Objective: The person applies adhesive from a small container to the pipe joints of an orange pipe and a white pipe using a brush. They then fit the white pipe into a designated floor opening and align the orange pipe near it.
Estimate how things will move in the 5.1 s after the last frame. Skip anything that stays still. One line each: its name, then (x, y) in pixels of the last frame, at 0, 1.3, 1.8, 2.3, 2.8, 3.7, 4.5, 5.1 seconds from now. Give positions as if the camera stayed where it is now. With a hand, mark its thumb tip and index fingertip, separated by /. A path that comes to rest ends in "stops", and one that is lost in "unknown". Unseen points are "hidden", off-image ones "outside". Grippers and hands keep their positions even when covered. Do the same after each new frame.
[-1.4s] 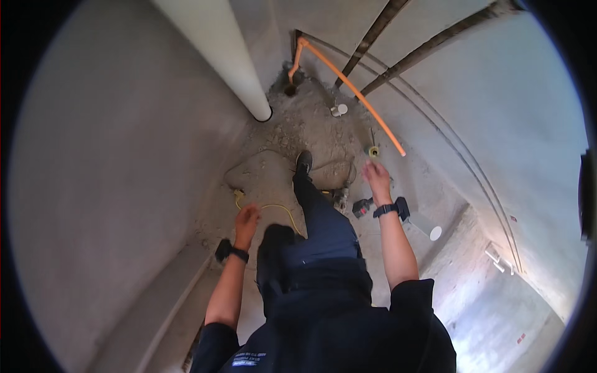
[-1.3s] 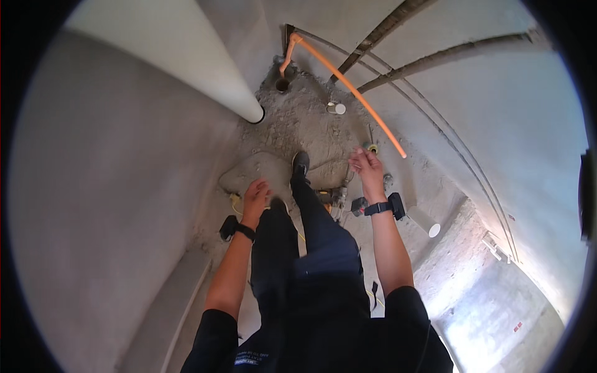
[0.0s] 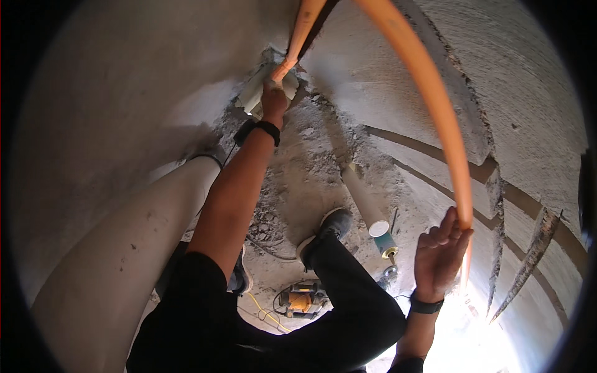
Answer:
orange pipe assembly: (410, 51) (428, 3) (466, 38) (484, 132) (474, 149) (486, 177) (480, 170) (476, 186)
left hand: (284, 91)/(275, 81) (270, 78)/(259, 71) (274, 71)/(264, 63) (275, 75)/(264, 67) (261, 78)/(250, 70) (274, 75)/(268, 66) (259, 74)/(255, 71) (270, 80)/(261, 70)
right hand: (473, 233)/(463, 218) (472, 241)/(461, 210) (479, 239)/(472, 206) (480, 228)/(473, 203) (463, 239)/(459, 208) (482, 227)/(473, 195) (471, 231)/(454, 196) (471, 233)/(465, 201)

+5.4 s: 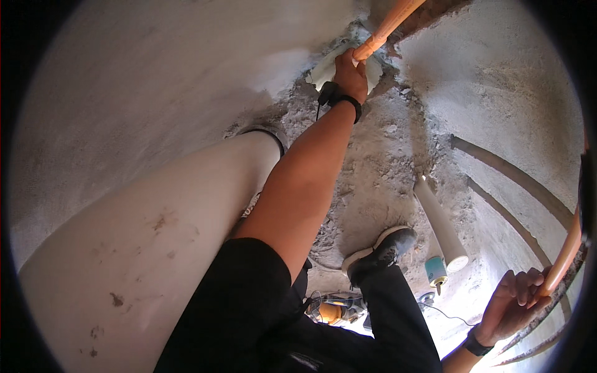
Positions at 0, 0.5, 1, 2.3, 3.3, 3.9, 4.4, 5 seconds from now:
orange pipe assembly: (572, 238) (578, 227) hidden (558, 206) (559, 200) (564, 211) (563, 216) hidden
left hand: (364, 62)/(352, 50) (369, 59)/(359, 46) (356, 53)/(351, 48) (345, 43)/(337, 52) (344, 46)/(343, 49) (340, 50)/(332, 50) (342, 44)/(337, 41) (442, 124)/(437, 121)
right hand: (546, 298)/(550, 264) (554, 285)/(558, 248) (555, 283)/(553, 245) (462, 299)/(473, 276) (515, 317)/(520, 288) (515, 318)/(520, 289) (516, 317)/(521, 288) (521, 333)/(532, 293)

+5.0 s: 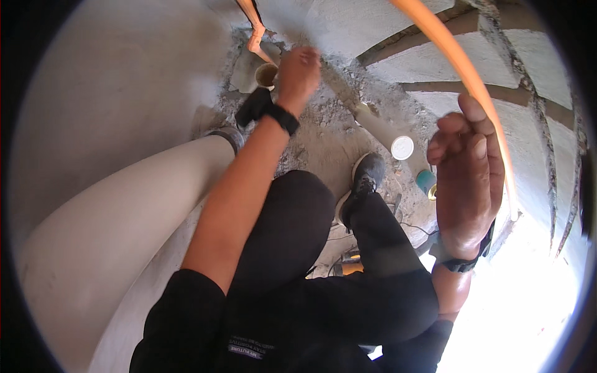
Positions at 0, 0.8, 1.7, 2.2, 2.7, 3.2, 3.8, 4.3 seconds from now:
large white PVC pipe: (93, 247) (79, 262) (64, 165) (106, 74) (209, 36) (219, 31) (140, 35) (124, 64)
left hand: (318, 53)/(318, 55) (132, 268)/(109, 235) (210, 333)/(212, 337) (146, 138)/(93, 99) (188, 44)/(136, 33) (210, 54)/(163, 38) (235, 63)/(206, 51) (245, 66)/(232, 60)
right hand: (481, 144)/(460, 100) (139, 278)/(59, 193) unknown

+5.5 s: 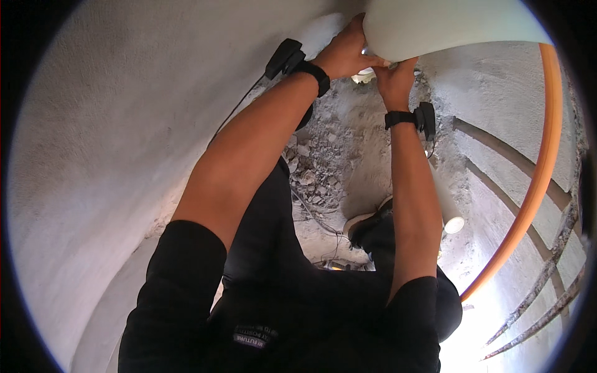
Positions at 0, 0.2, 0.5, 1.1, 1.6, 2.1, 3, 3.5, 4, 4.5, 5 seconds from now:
large white PVC pipe: (438, 21) (441, 26) (445, 30) (432, 23) (406, 4) (407, 5) (437, 19) (424, 19) (418, 23) outside outside
left hand: (389, 66)/(379, 17) (388, 64)/(375, 16) (401, 67)/outside (444, 61)/outside (438, 37)/outside (433, 47)/outside (457, 63)/outside (445, 59)/outside (442, 65)/outside (411, 56)/(393, 14) (372, 54)/(365, 35)
right hand: (369, 56)/(405, 43) (367, 56)/(403, 43) (373, 57)/(399, 42) (394, 42)/(437, 11) (378, 22)/outside (380, 27)/outside (404, 40)/(447, 6) (391, 32)/outside (392, 40)/(428, 9) (394, 43)/outside (390, 67)/(438, 43)

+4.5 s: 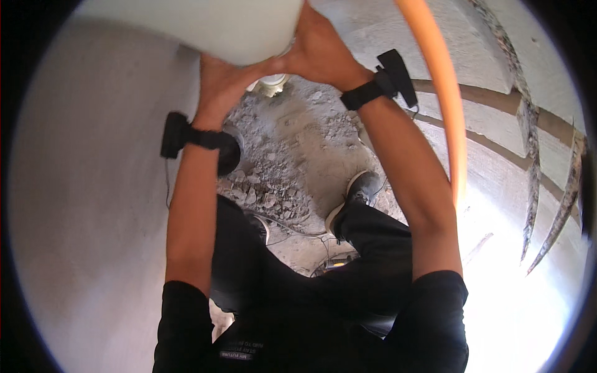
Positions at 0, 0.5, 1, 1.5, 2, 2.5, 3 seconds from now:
orange pipe assembly: (435, 47) (435, 47) (435, 47) (391, 54) (372, 48) (328, 60) (358, 43)
large white PVC pipe: (224, 23) (145, 36) (88, 68) (111, 48) (102, 57) (127, 21) (117, 24)
left hand: (281, 64)/(253, 31) (261, 74)/(250, 58) (255, 80)/(240, 67) (278, 71)/(262, 53) (279, 72)/(262, 56) (286, 70)/(271, 55) (282, 71)/(266, 57)
right hand: (252, 69)/outside (266, 87)/(301, 34) (385, 156)/(418, 96) (429, 93)/(440, 48) (411, 99)/(430, 53) (277, 40)/(281, 40) (266, 36)/(265, 40)

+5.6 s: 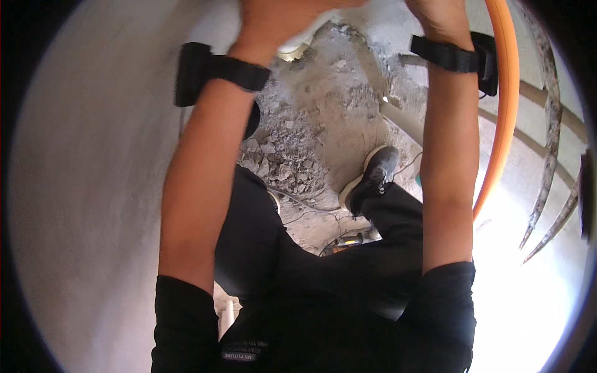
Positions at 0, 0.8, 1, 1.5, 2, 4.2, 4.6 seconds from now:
orange pipe assembly: (506, 47) (506, 47) (506, 47) (506, 47) (506, 47) (481, 7) (494, 26)
large white PVC pipe: (303, 33) outside outside hidden hidden outside outside

